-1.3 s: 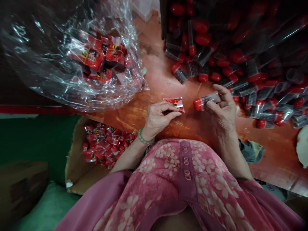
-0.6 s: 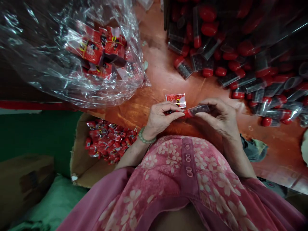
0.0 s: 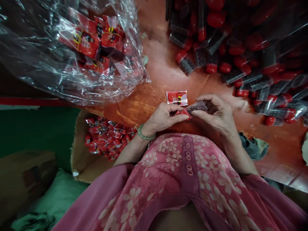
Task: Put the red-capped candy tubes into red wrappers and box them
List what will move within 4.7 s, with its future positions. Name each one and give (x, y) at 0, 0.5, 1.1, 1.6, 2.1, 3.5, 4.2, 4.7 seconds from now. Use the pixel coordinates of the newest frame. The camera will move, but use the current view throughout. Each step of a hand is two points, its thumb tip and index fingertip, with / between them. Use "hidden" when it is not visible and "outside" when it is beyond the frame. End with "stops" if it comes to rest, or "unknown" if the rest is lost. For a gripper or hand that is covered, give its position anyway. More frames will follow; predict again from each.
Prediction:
red-capped clear candy tube: (195, 108) (196, 110) (196, 114) (196, 112) (188, 99) (184, 97) (181, 96) (181, 94)
red printed wrapper sleeve: (181, 114) (184, 119) (184, 124) (185, 122) (175, 90) (175, 86) (170, 84) (171, 83)
left hand: (190, 116)/(189, 116) (194, 119)/(190, 121) (198, 124)/(189, 126) (197, 119)/(189, 122) (186, 99)/(184, 109) (183, 97)/(182, 102) (178, 94)/(178, 99) (180, 92)/(181, 98)
right hand: (190, 113)/(194, 102) (191, 115)/(195, 106) (193, 119)/(197, 110) (193, 115)/(197, 108) (194, 99)/(195, 97) (184, 106)/(181, 104) (182, 104)/(178, 104) (183, 100)/(179, 103)

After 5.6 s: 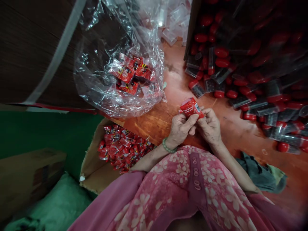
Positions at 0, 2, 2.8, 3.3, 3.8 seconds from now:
red-capped clear candy tube: (196, 88) (196, 88) (196, 86) (211, 107) (210, 125)
left hand: (199, 114)/(200, 122) (200, 138)/(199, 130) (188, 122)/(187, 123) (189, 119)/(188, 121) (192, 125)/(190, 126)
right hand: (198, 120)/(201, 116) (191, 122)/(187, 119) (190, 95)/(192, 86) (207, 111)/(204, 103) (209, 129)/(201, 123)

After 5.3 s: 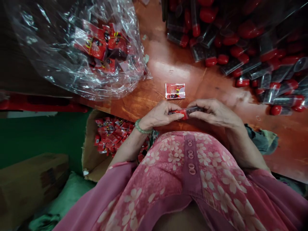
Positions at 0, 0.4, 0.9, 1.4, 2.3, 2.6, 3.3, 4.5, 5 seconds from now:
red-capped clear candy tube: (192, 111) (193, 123) (198, 109) (191, 102) (187, 98) (187, 92) (179, 92) hidden hidden
red printed wrapper sleeve: (179, 114) (178, 122) (177, 99) (173, 91) (169, 84) (175, 85) (172, 93) (96, 141) hidden
left hand: (187, 117)/(184, 118) (190, 126)/(184, 127) (182, 113)/(184, 106) (185, 100)/(192, 98) (181, 92)/(185, 93) (186, 93)/(192, 97) (184, 93)/(193, 94) (109, 139)/(99, 142) (179, 100)/(182, 92)
right hand: (189, 114)/(185, 114) (188, 122)/(184, 119) (193, 108)/(189, 102) (190, 109)/(186, 105) (184, 106)/(182, 102) (186, 102)/(184, 102) (182, 104)/(184, 100) (181, 102)/(179, 91) (181, 100)/(176, 98)

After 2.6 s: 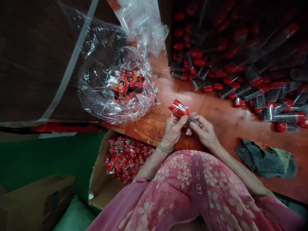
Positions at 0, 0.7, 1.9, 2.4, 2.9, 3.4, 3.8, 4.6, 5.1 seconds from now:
red printed wrapper sleeve: (180, 109) (178, 115) (110, 160) hidden hidden hidden hidden hidden hidden
red-capped clear candy tube: hidden hidden hidden hidden hidden hidden (197, 88) (210, 98) (198, 108)
left hand: (189, 116)/(195, 118) (187, 116)/(195, 116) (121, 158)/(112, 160) (184, 120)/(187, 113) (182, 117)/(182, 119) (181, 114)/(183, 114) (181, 114)/(182, 116) (190, 118)/(187, 116) (190, 120)/(187, 118)
right hand: (190, 123)/(189, 122) (186, 124)/(188, 121) (186, 122)/(184, 112) (186, 120)/(182, 118) (185, 75)/(193, 67) (194, 81)/(190, 79) (196, 92)/(195, 88) (209, 103)/(219, 85) (196, 112)/(206, 101)

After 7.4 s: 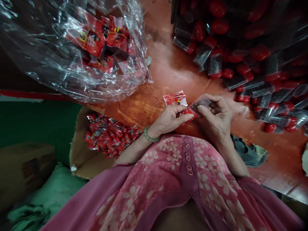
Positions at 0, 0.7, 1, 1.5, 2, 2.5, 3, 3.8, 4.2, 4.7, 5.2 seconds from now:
red-capped clear candy tube: (198, 107) (199, 98) (181, 100) (183, 96) (186, 93) (182, 93) (183, 95) (181, 94) (180, 99) (179, 100) hidden
red printed wrapper sleeve: (186, 116) (182, 87) (169, 83) (168, 81) (177, 78) (178, 80) (175, 83) (176, 83) (171, 89) (172, 93) (165, 111)
left hand: (196, 116)/(194, 118) (171, 94)/(183, 98) (181, 93)/(180, 93) (182, 86)/(187, 90) (185, 92)/(186, 91) (184, 88)/(183, 91) (185, 90)/(181, 87) (183, 93)/(187, 94) (182, 95)/(181, 92) (180, 96)/(188, 95) (165, 123)/(185, 113)
right hand: (198, 108)/(202, 98) (201, 109)/(206, 101) (189, 114)/(182, 102) (180, 104)/(180, 98) (182, 100)/(180, 98) (181, 101)/(180, 106) (179, 102)/(179, 100) (178, 103)/(175, 104) (176, 106)/(175, 104) (175, 108)/(182, 102) (172, 125)/(176, 116)

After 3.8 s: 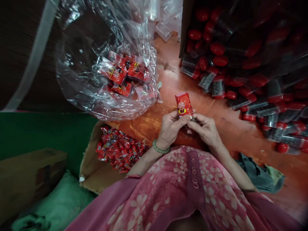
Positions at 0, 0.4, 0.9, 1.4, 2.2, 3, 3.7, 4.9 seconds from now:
red printed wrapper sleeve: (184, 105) (179, 110) (180, 114) (173, 130) hidden hidden hidden hidden
left hand: (190, 116)/(193, 114) (189, 118)/(188, 113) (188, 118)/(194, 115) (174, 144)/(192, 133) (126, 134)/(118, 132) (127, 161)/(121, 160) (120, 160)/(108, 160) (145, 143)/(145, 135)
right hand: (185, 123)/(182, 123) (183, 124)/(182, 122) (183, 127)/(189, 121) (180, 143)/(184, 135) (162, 153)/(163, 148) (166, 146)/(164, 145) (165, 146)/(164, 146) (161, 151)/(161, 152)

